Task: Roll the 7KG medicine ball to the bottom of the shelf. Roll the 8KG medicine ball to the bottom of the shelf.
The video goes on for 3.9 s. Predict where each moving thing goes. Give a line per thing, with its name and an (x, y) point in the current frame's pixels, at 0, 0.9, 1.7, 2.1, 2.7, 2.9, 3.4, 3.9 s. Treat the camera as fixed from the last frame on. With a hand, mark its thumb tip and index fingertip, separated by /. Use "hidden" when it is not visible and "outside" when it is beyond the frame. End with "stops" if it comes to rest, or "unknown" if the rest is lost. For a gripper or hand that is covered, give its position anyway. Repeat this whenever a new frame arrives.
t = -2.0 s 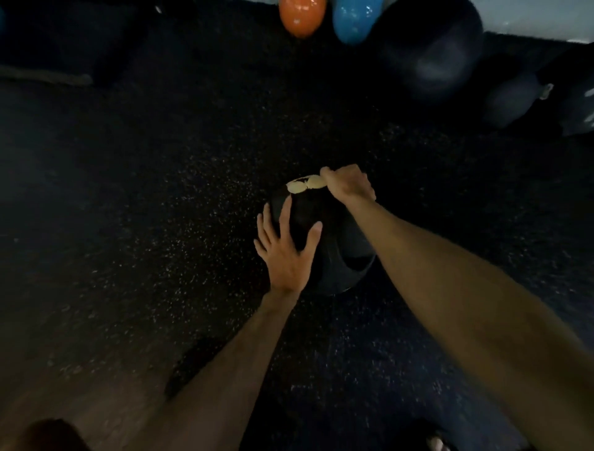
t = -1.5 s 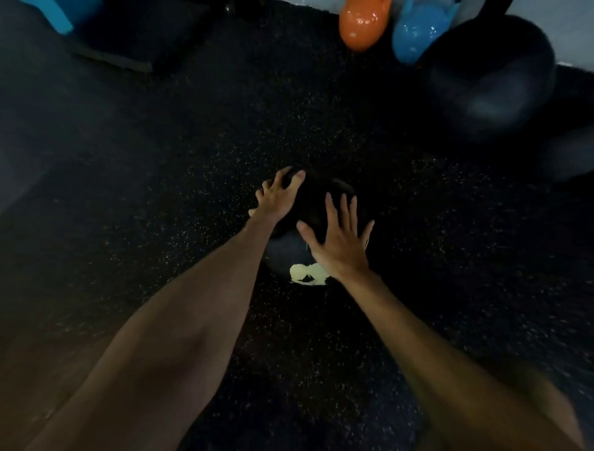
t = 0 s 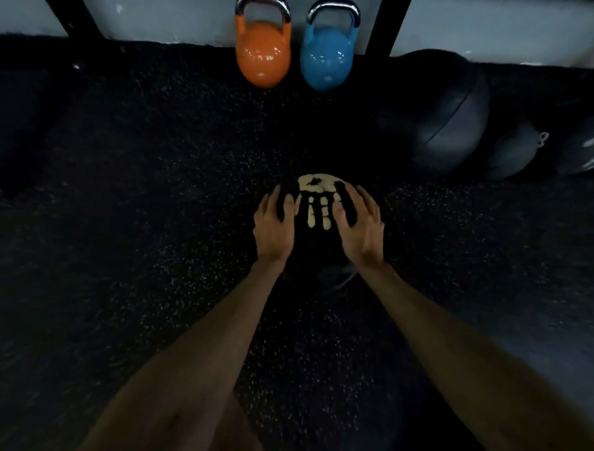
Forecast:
black 7KG medicine ball with cream handprint: (320, 232) (310, 171) (308, 143) (320, 120) (309, 89) stops
left hand: (290, 196)/(279, 189) (276, 129)/(263, 134) (294, 138)/(267, 124) (321, 112)/(300, 97) (304, 140)/(292, 126) (321, 175)/(303, 168) unknown
right hand: (336, 201)/(347, 185) (304, 181)/(322, 152) (305, 111)/(322, 106) (326, 117)/(351, 106) (347, 139)/(347, 141) (389, 149)/(381, 159) unknown

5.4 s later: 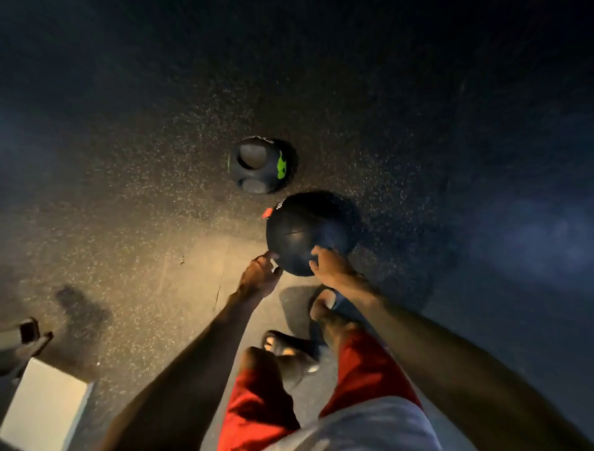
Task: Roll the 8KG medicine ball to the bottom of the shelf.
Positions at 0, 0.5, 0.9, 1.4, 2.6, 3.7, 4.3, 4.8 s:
large black 8KG medicine ball with red tabs: (307, 234) (307, 234) (312, 226) (320, 192) (332, 146) (354, 112) (367, 88) (365, 62)
left hand: (282, 264)/(277, 255) (288, 258)/(290, 238) (287, 250)/(286, 226) (299, 218)/(292, 196) (316, 134)/(305, 121) (349, 59)/(343, 58) (356, 62)/(348, 45) (363, 4)/(355, 7)
right hand: (311, 260)/(313, 253) (303, 263)/(315, 245) (299, 250)/(315, 237) (323, 187)/(333, 181) (333, 138)/(343, 125) (349, 95)/(366, 85) (386, 37)/(393, 42) (382, 20)/(393, 15)

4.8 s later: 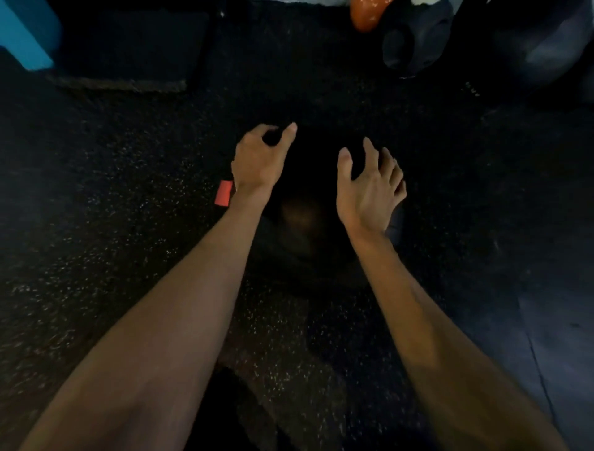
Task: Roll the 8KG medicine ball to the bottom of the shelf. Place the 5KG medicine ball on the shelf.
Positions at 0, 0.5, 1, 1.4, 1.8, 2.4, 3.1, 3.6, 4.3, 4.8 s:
large black 8KG medicine ball with red tabs: (317, 209) (338, 158) (327, 123) (326, 97) (314, 81) (313, 45) (325, 28) (325, 18) (335, 2) (341, 0)
left hand: (294, 124)/(279, 131) (339, 128)/(319, 110) (302, 60)/(285, 65) (319, 82)/(298, 65) (306, 42)/(287, 40) (305, 21)/(296, 11) (315, 1)/outside outside outside outside
right hand: (347, 155)/(367, 144) (363, 82)/(362, 100) (335, 91)/(358, 78) (337, 39)/(350, 47) (327, 24)/(340, 27) (331, 15)/(354, 11) (338, 1)/outside (334, 14)/(357, 1) (342, 6)/outside outside

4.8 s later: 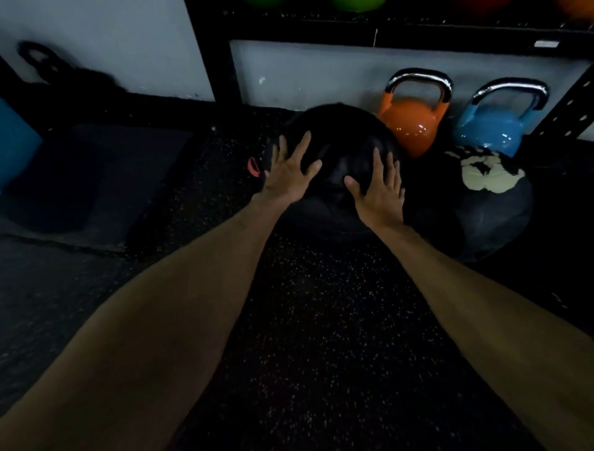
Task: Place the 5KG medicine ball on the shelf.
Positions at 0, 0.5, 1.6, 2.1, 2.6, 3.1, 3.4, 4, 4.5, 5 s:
large black 8KG medicine ball with red tabs: (336, 175) (329, 189) stops
left hand: (319, 163)/(306, 135) (240, 292)/(239, 275) unknown
right hand: (348, 177)/(378, 153) (336, 266)/(345, 252) unknown

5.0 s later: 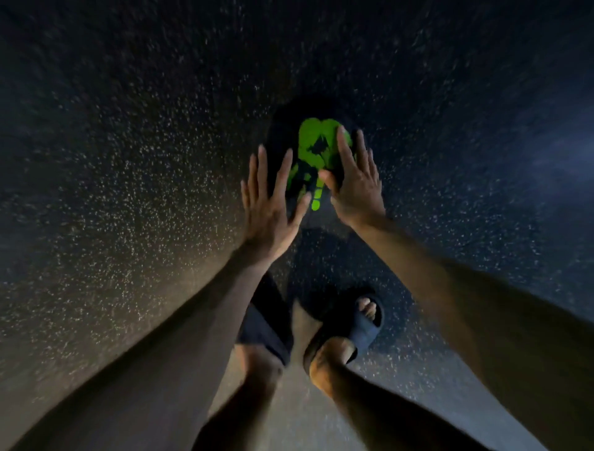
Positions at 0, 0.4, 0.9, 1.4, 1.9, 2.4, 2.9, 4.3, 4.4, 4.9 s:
black 5KG medicine ball with green handprint: (320, 170) (296, 109) (298, 47) outside outside outside outside outside outside outside
left hand: (309, 194)/(287, 155) (295, 91)/(267, 49) outside outside outside outside outside outside outside outside
right hand: (319, 168)/(342, 130) (297, 25)/(306, 25) outside outside outside outside outside outside outside outside

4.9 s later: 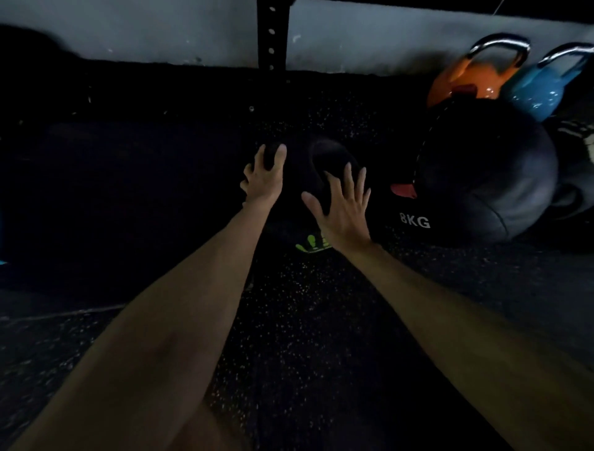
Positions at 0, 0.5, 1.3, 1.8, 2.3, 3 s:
black 5KG medicine ball with green handprint: (311, 193) (305, 177) (340, 155) (330, 157) (306, 152) (316, 172)
left hand: (282, 143)/(261, 147) (274, 128)/(252, 149) (377, 129)/(319, 121) (322, 140)/(282, 157) (297, 121)/(248, 153) (274, 151)/(257, 161)
right hand: (304, 192)/(323, 172) (312, 153)/(319, 153) (371, 161)/(371, 156) (351, 149)/(368, 159) (329, 149)/(332, 151) (356, 165)/(357, 170)

